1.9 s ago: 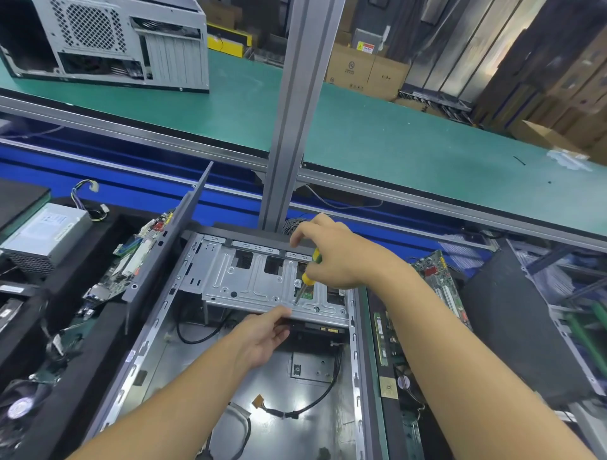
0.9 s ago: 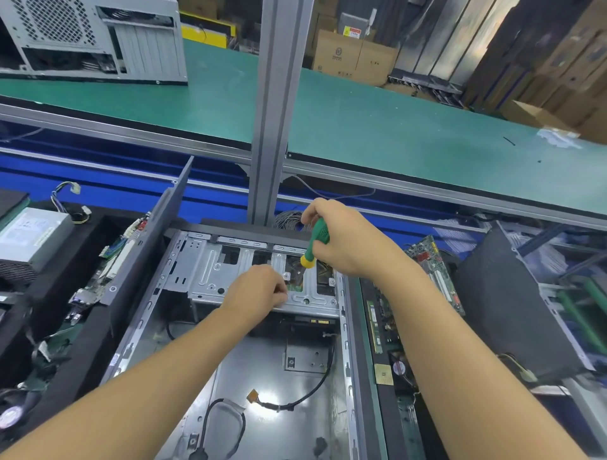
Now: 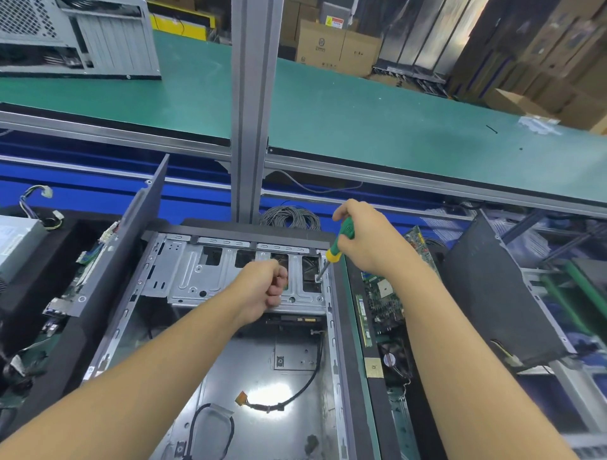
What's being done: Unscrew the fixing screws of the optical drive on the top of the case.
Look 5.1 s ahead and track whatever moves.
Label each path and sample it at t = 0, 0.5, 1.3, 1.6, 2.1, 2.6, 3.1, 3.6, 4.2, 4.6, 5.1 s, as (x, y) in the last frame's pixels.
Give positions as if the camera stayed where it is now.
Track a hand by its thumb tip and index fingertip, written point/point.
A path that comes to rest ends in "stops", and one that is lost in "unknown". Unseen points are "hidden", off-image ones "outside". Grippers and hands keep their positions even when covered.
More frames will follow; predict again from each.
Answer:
green and yellow screwdriver: (336, 250) (340, 248) (390, 251) (433, 280) (388, 244) (333, 245) stops
left hand: (276, 278)/(285, 278) (286, 281)/(291, 283) (419, 395)/(406, 410) (410, 388)/(414, 396) (394, 340)/(394, 350) (299, 279)/(304, 267) (317, 270)/(318, 267) (305, 263)/(323, 238) (343, 253)/(340, 237) (347, 261)/(330, 245) (347, 261)/(332, 244)
right hand: (343, 235)/(335, 219) (348, 233)/(340, 222) (404, 235)/(401, 225) (446, 268)/(442, 255) (395, 223)/(404, 206) (337, 224)/(342, 210) (341, 225)/(346, 209) (338, 234)/(329, 224) (331, 215)/(340, 214) (325, 213)/(348, 215) (324, 213)/(349, 217)

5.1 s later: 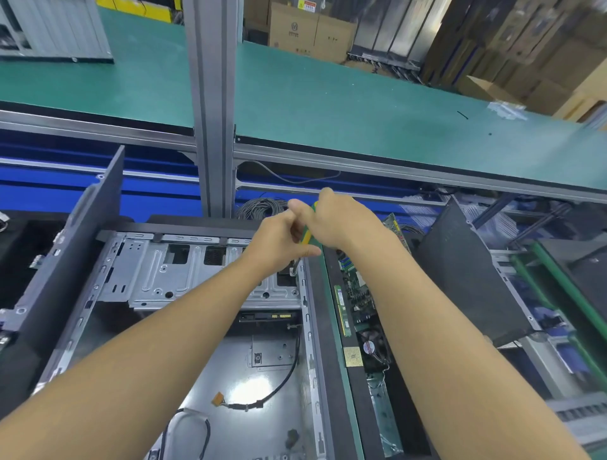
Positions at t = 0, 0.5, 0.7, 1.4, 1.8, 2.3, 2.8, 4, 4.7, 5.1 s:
green and yellow screwdriver: (306, 238) (305, 239) (309, 244) (302, 241) (304, 240) (309, 243) (303, 245) (311, 231) (363, 246) (409, 278)
black drive with green circuit board: (269, 317) (269, 317) (269, 317) (269, 317) (269, 317) (273, 315) (273, 316) (269, 317) (313, 315) (313, 315)
small silver screw: hidden hidden hidden hidden hidden hidden hidden (289, 266) (324, 280) (355, 298)
left hand: (321, 253)/(304, 235) (303, 250)/(305, 251) (309, 255)/(312, 243) (270, 341)/(237, 353) (268, 303)/(273, 301) (269, 304)/(273, 302) (269, 303)/(273, 300) (270, 302)/(273, 300) (310, 295)/(309, 276) (348, 302)/(352, 300)
right hand: (293, 204)/(321, 207) (313, 228)/(291, 233) (289, 205)/(295, 203) (292, 208)/(296, 221) (292, 202)/(303, 214) (306, 203)/(321, 206) (305, 216)/(299, 212) (315, 203)/(310, 194) (376, 214)/(374, 204) (425, 249)/(426, 239)

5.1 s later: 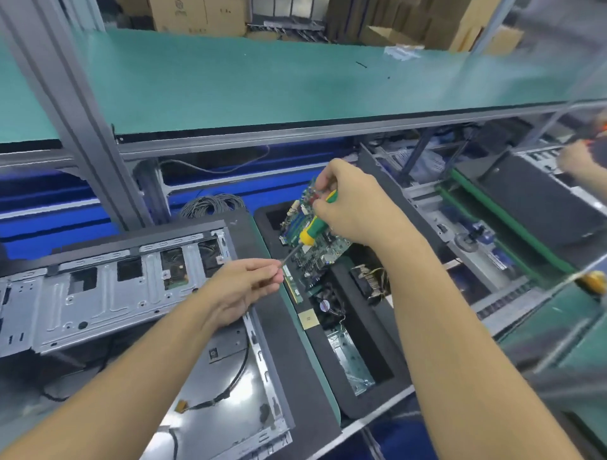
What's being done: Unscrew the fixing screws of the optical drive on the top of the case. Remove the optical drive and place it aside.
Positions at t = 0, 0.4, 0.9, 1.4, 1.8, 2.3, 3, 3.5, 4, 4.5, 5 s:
green and yellow screwdriver: (314, 230) (370, 257) (376, 251) (222, 252) (170, 304) (201, 343) (224, 383) (239, 315) (282, 278) (392, 268) (447, 270)
black drive with green circuit board: (176, 270) (176, 270) (176, 270) (176, 270) (44, 353) (68, 340) (33, 395) (19, 408) (139, 351) (328, 287) (405, 266)
left hand: (276, 270)/(281, 268) (343, 334)/(348, 341) (323, 289)/(326, 298) (152, 345)/(164, 339) (173, 332)/(179, 329) (199, 323)/(201, 328) (179, 407)/(203, 373) (158, 401)/(187, 342) (186, 333)/(214, 312) (293, 280)/(303, 254) (295, 287)/(305, 287)
right hand: (320, 198)/(319, 189) (379, 234)/(379, 227) (371, 227)/(386, 220) (230, 252)/(250, 248) (178, 311)/(165, 300) (192, 360)/(183, 328) (200, 382)/(204, 392) (217, 317)/(220, 322) (249, 289)/(262, 272) (359, 275)/(374, 273) (418, 266)/(434, 279)

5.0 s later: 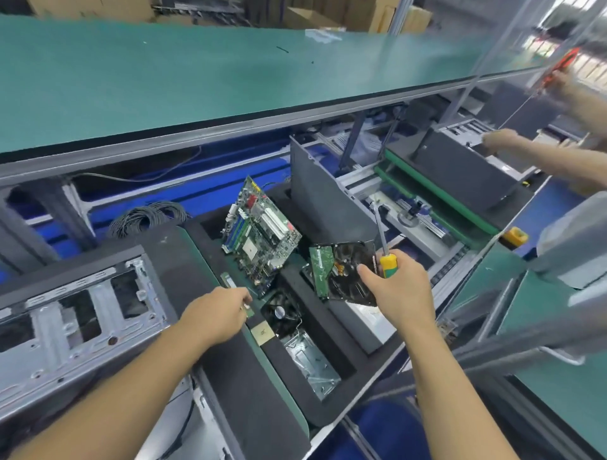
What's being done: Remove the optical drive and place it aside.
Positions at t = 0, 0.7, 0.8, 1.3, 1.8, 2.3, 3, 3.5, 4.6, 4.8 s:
green and yellow screwdriver: (388, 263) (361, 244) (352, 236) (313, 216) (306, 226) (309, 230) (322, 263) (211, 310) (232, 374) (236, 384)
black drive with green circuit board: (343, 272) (338, 250) (329, 243) (303, 229) hidden hidden hidden hidden hidden hidden
left hand: (238, 305)/(250, 302) (245, 286)/(252, 287) (241, 279)/(249, 279) (249, 293)/(256, 296) (255, 283)/(261, 286) (253, 283)/(261, 285) (246, 290)/(254, 293) (164, 310)/(177, 302) outside outside
right hand: (360, 263)/(377, 273) (348, 244)/(362, 247) (341, 236)/(354, 239) (306, 223)/(315, 224) (297, 236)/(308, 233) (305, 237)/(312, 233) (315, 271)/(312, 267) (210, 303)/(187, 298) (245, 394)/(246, 382) (241, 393)/(237, 390)

